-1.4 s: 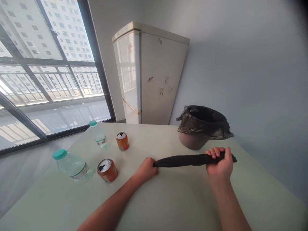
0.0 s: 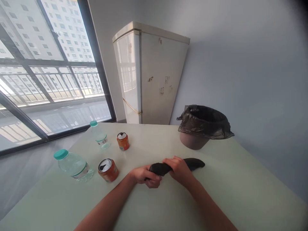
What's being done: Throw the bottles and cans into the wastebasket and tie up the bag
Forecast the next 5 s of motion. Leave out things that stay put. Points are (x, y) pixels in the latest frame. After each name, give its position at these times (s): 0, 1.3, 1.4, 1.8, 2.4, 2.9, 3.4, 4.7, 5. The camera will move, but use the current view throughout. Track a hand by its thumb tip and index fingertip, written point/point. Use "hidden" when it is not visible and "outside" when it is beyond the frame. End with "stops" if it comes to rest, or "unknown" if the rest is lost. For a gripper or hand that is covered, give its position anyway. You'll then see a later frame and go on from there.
loose black garbage bag: (171, 166) (160, 146) (160, 146) (165, 157) (167, 155) (157, 159) (162, 159) stops
left hand: (159, 179)/(149, 177) (166, 164)/(170, 158) (167, 166)/(169, 160) (154, 167)/(158, 162) (152, 165)/(154, 149) (155, 160)/(158, 157) (152, 161)/(157, 159) (157, 164)/(161, 158) (165, 172)/(167, 157)
right hand: (170, 168)/(163, 168) (164, 157)/(164, 156) (165, 156)/(161, 155) (180, 148)/(169, 146) (179, 150)/(177, 149) (158, 167)/(164, 148) (167, 157)/(167, 156) (166, 163)/(163, 157) (165, 161)/(162, 156)

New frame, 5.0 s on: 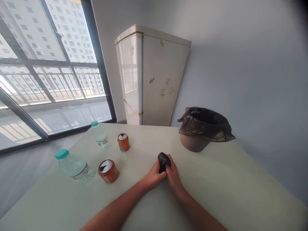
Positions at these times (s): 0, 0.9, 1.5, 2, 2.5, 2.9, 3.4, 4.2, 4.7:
loose black garbage bag: (164, 161) (162, 161) (163, 159) (181, 159) (201, 168) (214, 174) (218, 172) (232, 172) (239, 186)
left hand: (166, 174)/(168, 159) (159, 168)/(160, 157) (149, 159)/(153, 152) (150, 161)/(153, 156) (151, 161)/(154, 156) (151, 161)/(154, 157) (151, 161)/(154, 158) (157, 165)/(160, 165) (154, 186)/(149, 178)
right hand: (166, 163)/(163, 157) (160, 161)/(159, 154) (168, 156)/(167, 155) (185, 156)/(185, 154) unknown

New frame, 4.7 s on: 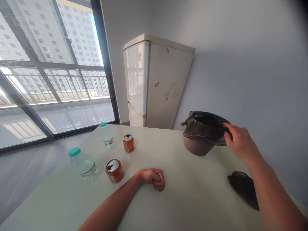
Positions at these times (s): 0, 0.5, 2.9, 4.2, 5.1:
brown plastic wastebasket: (200, 141) (190, 144) (159, 149) stops
black wastebasket liner bag: (206, 128) (193, 128) (162, 137) stops
clear bottle with teal cap: (85, 165) (85, 165) (132, 113) (171, 129) (170, 131)
left hand: (160, 187)/(154, 178) (158, 189)/(154, 180) (167, 184)/(160, 184) (160, 189)/(155, 181) unknown
right hand: (227, 131)/(223, 126) (194, 133)/(192, 132) (154, 115)/(153, 108) (172, 128)/(170, 127) (115, 137)/(113, 141)

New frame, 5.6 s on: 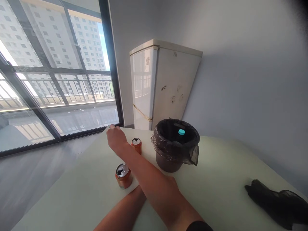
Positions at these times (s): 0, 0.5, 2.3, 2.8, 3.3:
clear bottle with teal cap: (141, 128) (200, 102) (163, 136) (163, 136) hidden
orange soda can: (124, 176) (124, 176) hidden (119, 178) (160, 126)
right hand: (112, 139)/(108, 138) (225, 117)/(244, 107) (119, 184)/(120, 175) (121, 178)/(119, 175) (170, 131)/(172, 113)

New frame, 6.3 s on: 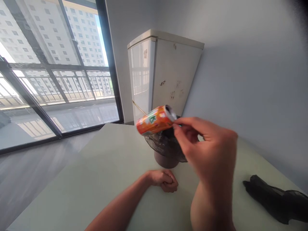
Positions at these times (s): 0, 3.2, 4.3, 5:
black wastebasket liner bag: (166, 141) (171, 128) (170, 127) (169, 127)
left hand: (177, 186)/(168, 185) (127, 109)/(130, 108) (119, 114)/(122, 112) (134, 145)/(137, 130)
right hand: (180, 125)/(175, 125) (228, 113)/(227, 111) (218, 104)/(216, 111) (200, 133)/(200, 128)

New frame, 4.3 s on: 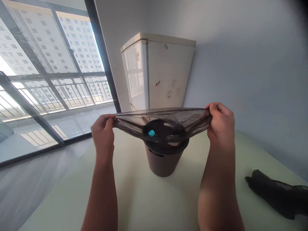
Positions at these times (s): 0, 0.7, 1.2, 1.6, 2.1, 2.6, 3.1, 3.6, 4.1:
black wastebasket liner bag: (164, 128) (165, 128) (165, 128) (165, 134) (166, 135) (162, 134) (161, 137) (162, 138) (164, 139)
left hand: (112, 120)/(115, 117) (129, 149)/(132, 133) (139, 127)/(141, 112) (114, 120)/(127, 126) (151, 127)/(162, 127) (158, 126)/(156, 125) (156, 127)/(157, 122) (158, 127)/(159, 118) (155, 126)/(160, 130)
right hand: (208, 102)/(208, 109) (195, 132)/(196, 126) (187, 127)/(180, 109) (201, 117)/(192, 123) (181, 121)/(174, 122) (160, 119)/(163, 120) (157, 129)/(154, 116) (157, 115)/(161, 122) (162, 122)/(161, 117)

